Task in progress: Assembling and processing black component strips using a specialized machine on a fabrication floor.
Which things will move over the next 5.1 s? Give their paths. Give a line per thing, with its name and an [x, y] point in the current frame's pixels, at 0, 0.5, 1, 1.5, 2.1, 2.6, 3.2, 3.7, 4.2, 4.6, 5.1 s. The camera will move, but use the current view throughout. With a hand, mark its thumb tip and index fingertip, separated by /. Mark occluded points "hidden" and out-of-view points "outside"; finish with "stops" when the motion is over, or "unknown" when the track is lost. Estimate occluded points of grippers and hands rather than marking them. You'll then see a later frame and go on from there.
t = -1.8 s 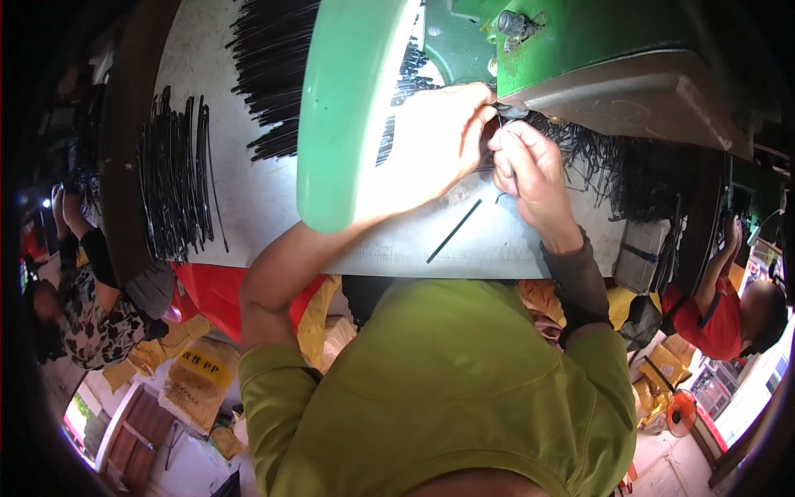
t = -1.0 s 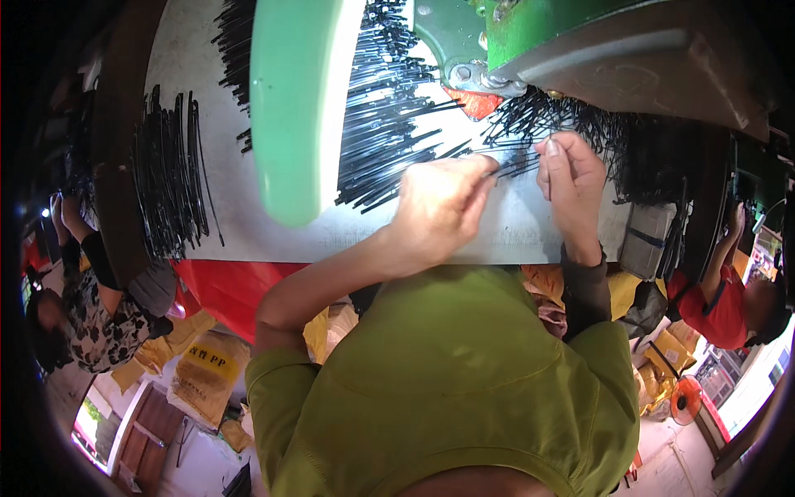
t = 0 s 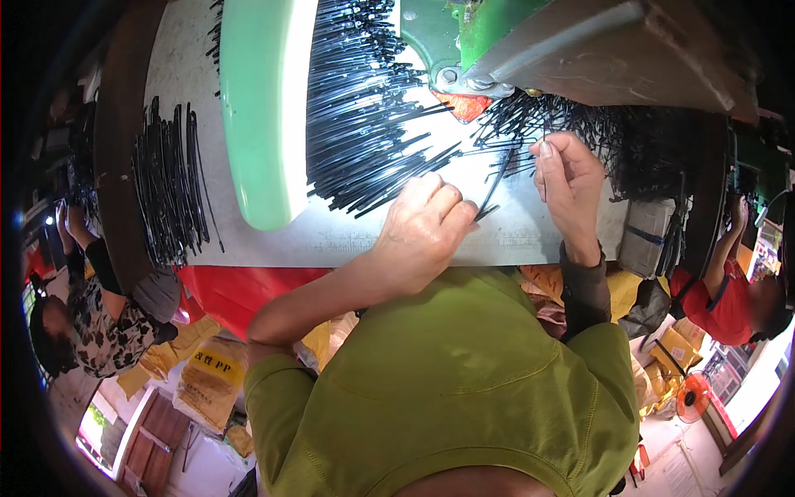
short black strip: [482, 215] [445, 121] [464, 91] [465, 90] [466, 89] [475, 97] hidden hidden hidden hidden [466, 112]
thin metal hook tool: [543, 138] [483, 133] [475, 106] [486, 99] [485, 107] [485, 102] [490, 100] [512, 140] [507, 139] [525, 138] hidden
left hand: [456, 231]/[470, 217] [436, 137]/[439, 130] [448, 102]/[451, 98] [442, 114]/[458, 97] [442, 105]/[445, 99] [443, 120]/[462, 102] [440, 110]/[456, 96] [449, 102]/[463, 89] [446, 110]/[463, 85] [444, 113]/[451, 90] [453, 128]/[448, 121]
right hand: [541, 149]/[533, 154] [489, 140]/[487, 142] [473, 119]/[470, 121] [485, 112]/[479, 120] [483, 123]/[480, 126] [483, 118]/[478, 121] [484, 114]/[479, 117] [497, 94]/[485, 101] [494, 97]/[482, 103] [504, 89]/[496, 109] [465, 138]/[470, 141]

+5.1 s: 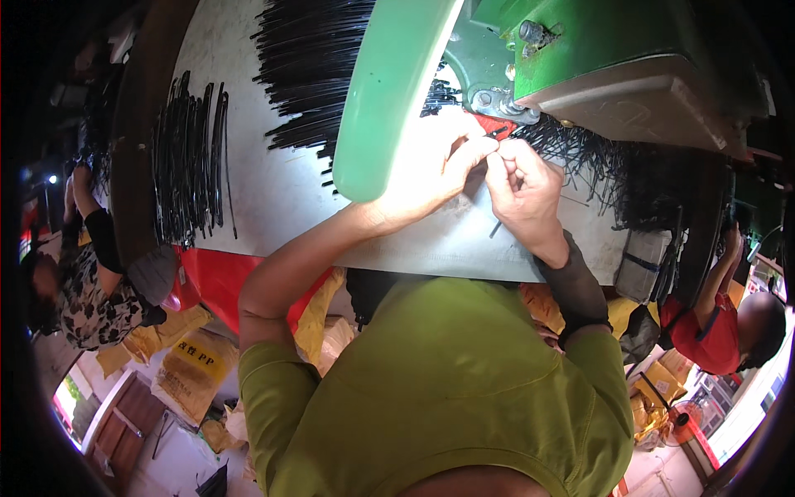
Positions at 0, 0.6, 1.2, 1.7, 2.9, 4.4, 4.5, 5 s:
short black strip: [496, 133] [467, 161] hidden hidden hidden hidden hidden hidden
thin metal hook tool: hidden hidden [471, 163] [470, 166] hidden [530, 221] [531, 211] [506, 166]
pair of short black strips: hidden [446, 196] [457, 193] [450, 197] [459, 207] [454, 194] stops
left hand: [483, 146]/[477, 139] [455, 178]/[445, 176] [455, 140]/[458, 160] [458, 145]/[456, 166] [480, 159]/[480, 174] [382, 100]/[382, 95] [382, 98]/[380, 95] [383, 77]/[389, 74]
right hand: [490, 157]/[495, 160] [467, 181]/[472, 176] [483, 178]/[473, 194] [480, 181]/[470, 194] [482, 190]/[477, 155] [544, 226]/[543, 217] [535, 221]/[537, 215] [501, 181]/[504, 178]

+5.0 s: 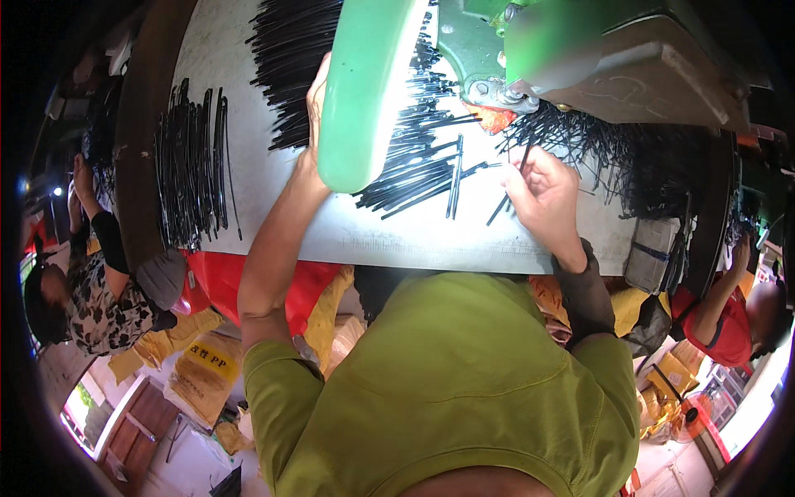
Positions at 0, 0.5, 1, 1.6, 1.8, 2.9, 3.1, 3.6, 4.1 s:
thin metal hook tool: [509, 157] [501, 128] [502, 125] [519, 119] hidden hidden hidden hidden hidden
bunch of long black strips: hidden [479, 95] [494, 101] [514, 103] [475, 127] [448, 133] [488, 111] [484, 81] [483, 82]
left hand: [380, 72]/[386, 68] [462, 113]/[469, 96] [471, 117]/[482, 102] [473, 125]/[484, 100] [460, 152]/[461, 148] [389, 146]/[399, 151] [393, 118]/[415, 115] [454, 75]/[467, 79] [451, 84]/[461, 84]
right hand: [504, 172]/[507, 169] [495, 142]/[492, 132] [499, 141]/[493, 130] [514, 129]/[503, 124] [529, 119]/[504, 127] [514, 120]/[484, 120] [582, 127]/[554, 110] [597, 119]/[574, 102] [590, 119]/[566, 102]

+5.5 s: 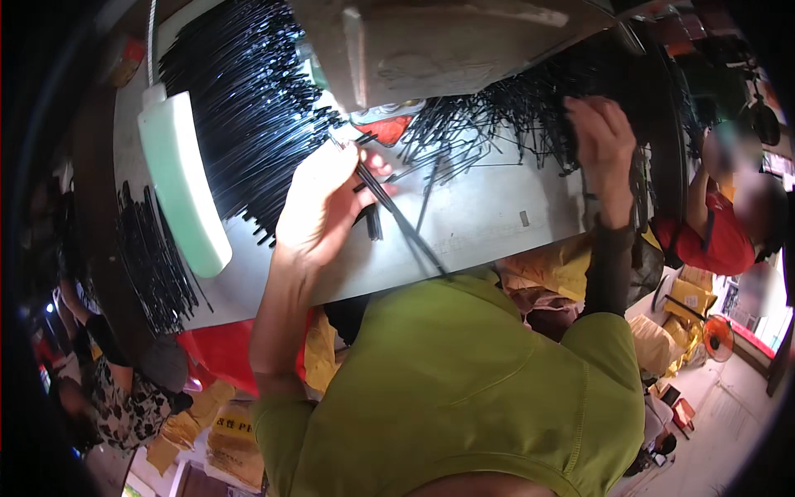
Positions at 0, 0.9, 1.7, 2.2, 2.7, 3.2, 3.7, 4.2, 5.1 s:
short black strip: [426, 201] [426, 201] [426, 201] [426, 201] [426, 201] [426, 201] [426, 201] [436, 197] [417, 228]
bunch of long black strips: [388, 203] [344, 212] [354, 208] [359, 206] [375, 210] [374, 205] [349, 222] [160, 269] [160, 269]
long thin black strip: hidden [445, 195] [435, 192] [419, 198] [416, 215] [415, 212] [393, 226] hidden hidden
left hand: [351, 154]/[363, 154] [380, 131]/[378, 117] [391, 126]/[391, 115] [391, 131]/[385, 120] [395, 125]/[384, 119] [385, 118]/[379, 104] [381, 113]/[385, 100] [267, 228]/[263, 215] [399, 196]/[419, 205]
right hand: [573, 118]/[564, 104] [398, 119]/[396, 126] [413, 109]/[404, 118] [404, 145]/[402, 179] [401, 158]/[395, 196] [399, 142]/[392, 182] [397, 135]/[387, 174] [445, 217]/[455, 215] [587, 172]/[602, 162]

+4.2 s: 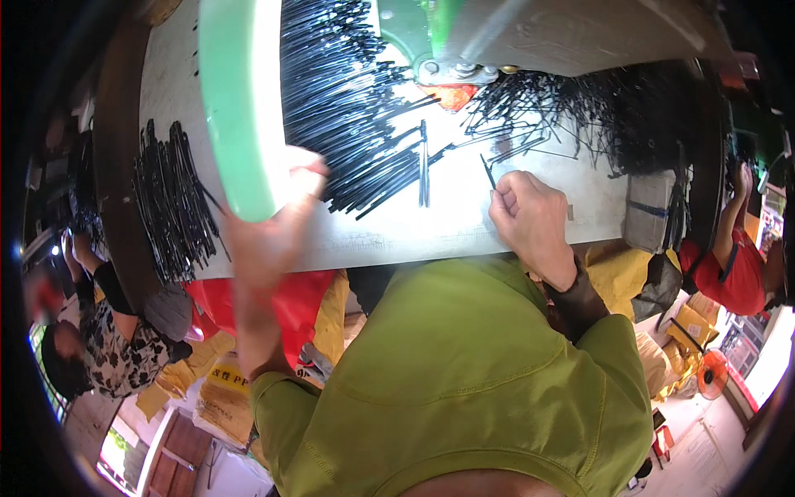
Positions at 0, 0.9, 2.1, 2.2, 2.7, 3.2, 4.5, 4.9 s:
short black strip: [488, 173] [503, 208] [448, 194] [447, 192] [436, 192] [440, 196] hidden [501, 159]
dark metal pliers: hidden hidden [577, 159] [549, 168] [506, 175] [512, 182] [515, 233] [620, 222]
left hand: [307, 180]/[304, 164] [456, 165]/[474, 178] [443, 168]/[471, 185] [445, 171]/[472, 191] [442, 177]/[465, 201] [452, 190]/[466, 213] [492, 263]/[487, 288] [444, 177]/[453, 202]
right hand: [493, 195]/[505, 195] [638, 177]/[654, 171] [566, 184]/[558, 166] [557, 193]/[545, 154] [539, 198]/[514, 147] [530, 194]/[512, 150] [519, 225]/[519, 205] [617, 221]/[636, 192]

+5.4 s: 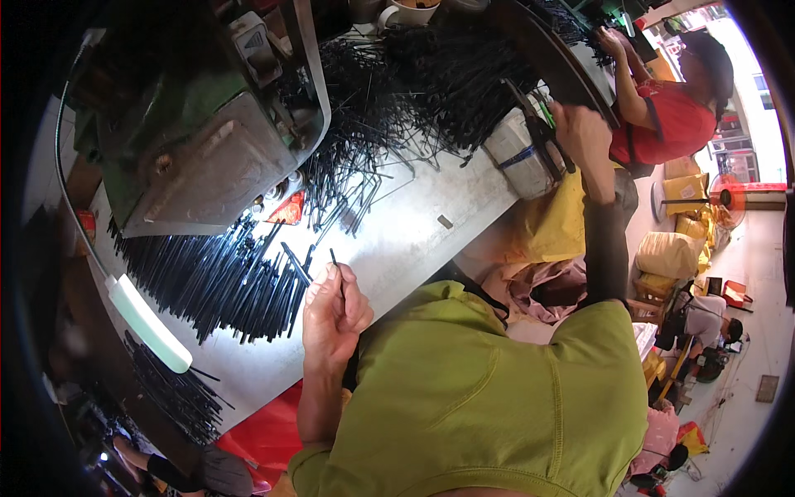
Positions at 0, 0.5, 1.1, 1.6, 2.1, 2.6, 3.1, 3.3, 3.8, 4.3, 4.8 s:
short black strip: [334, 261] [326, 249] [311, 254] [308, 260] [351, 276] [357, 275] [314, 283] [286, 254] [262, 209] [266, 202] hidden
thin metal hook tool: hidden hidden hidden hidden hidden hidden [398, 192] [393, 218] [289, 215] [288, 210] [293, 189]
green-handled cutter: [548, 114] [568, 72] [325, 256] [316, 261] [363, 208] hidden hidden hidden hidden hidden hidden
left hand: [330, 270]/[349, 275] [322, 261]/[342, 245] [305, 263]/[324, 249] [312, 268]/[323, 261] [348, 287]/[355, 270] [357, 289]/[368, 282] [314, 295]/[326, 287] [282, 270]/[298, 264] [259, 226]/[262, 221] [267, 221]/[268, 220] [287, 210]/[282, 202]
right hand: [544, 112]/[564, 121] [552, 78]/[546, 79] [341, 261]/[336, 249] [331, 262]/[328, 250] [373, 199]/[369, 193] [505, 100]/[514, 90] [416, 193]/[413, 191] [376, 206]/[366, 202] [300, 230]/[294, 227] [299, 228]/[289, 220] [301, 200]/[295, 205]

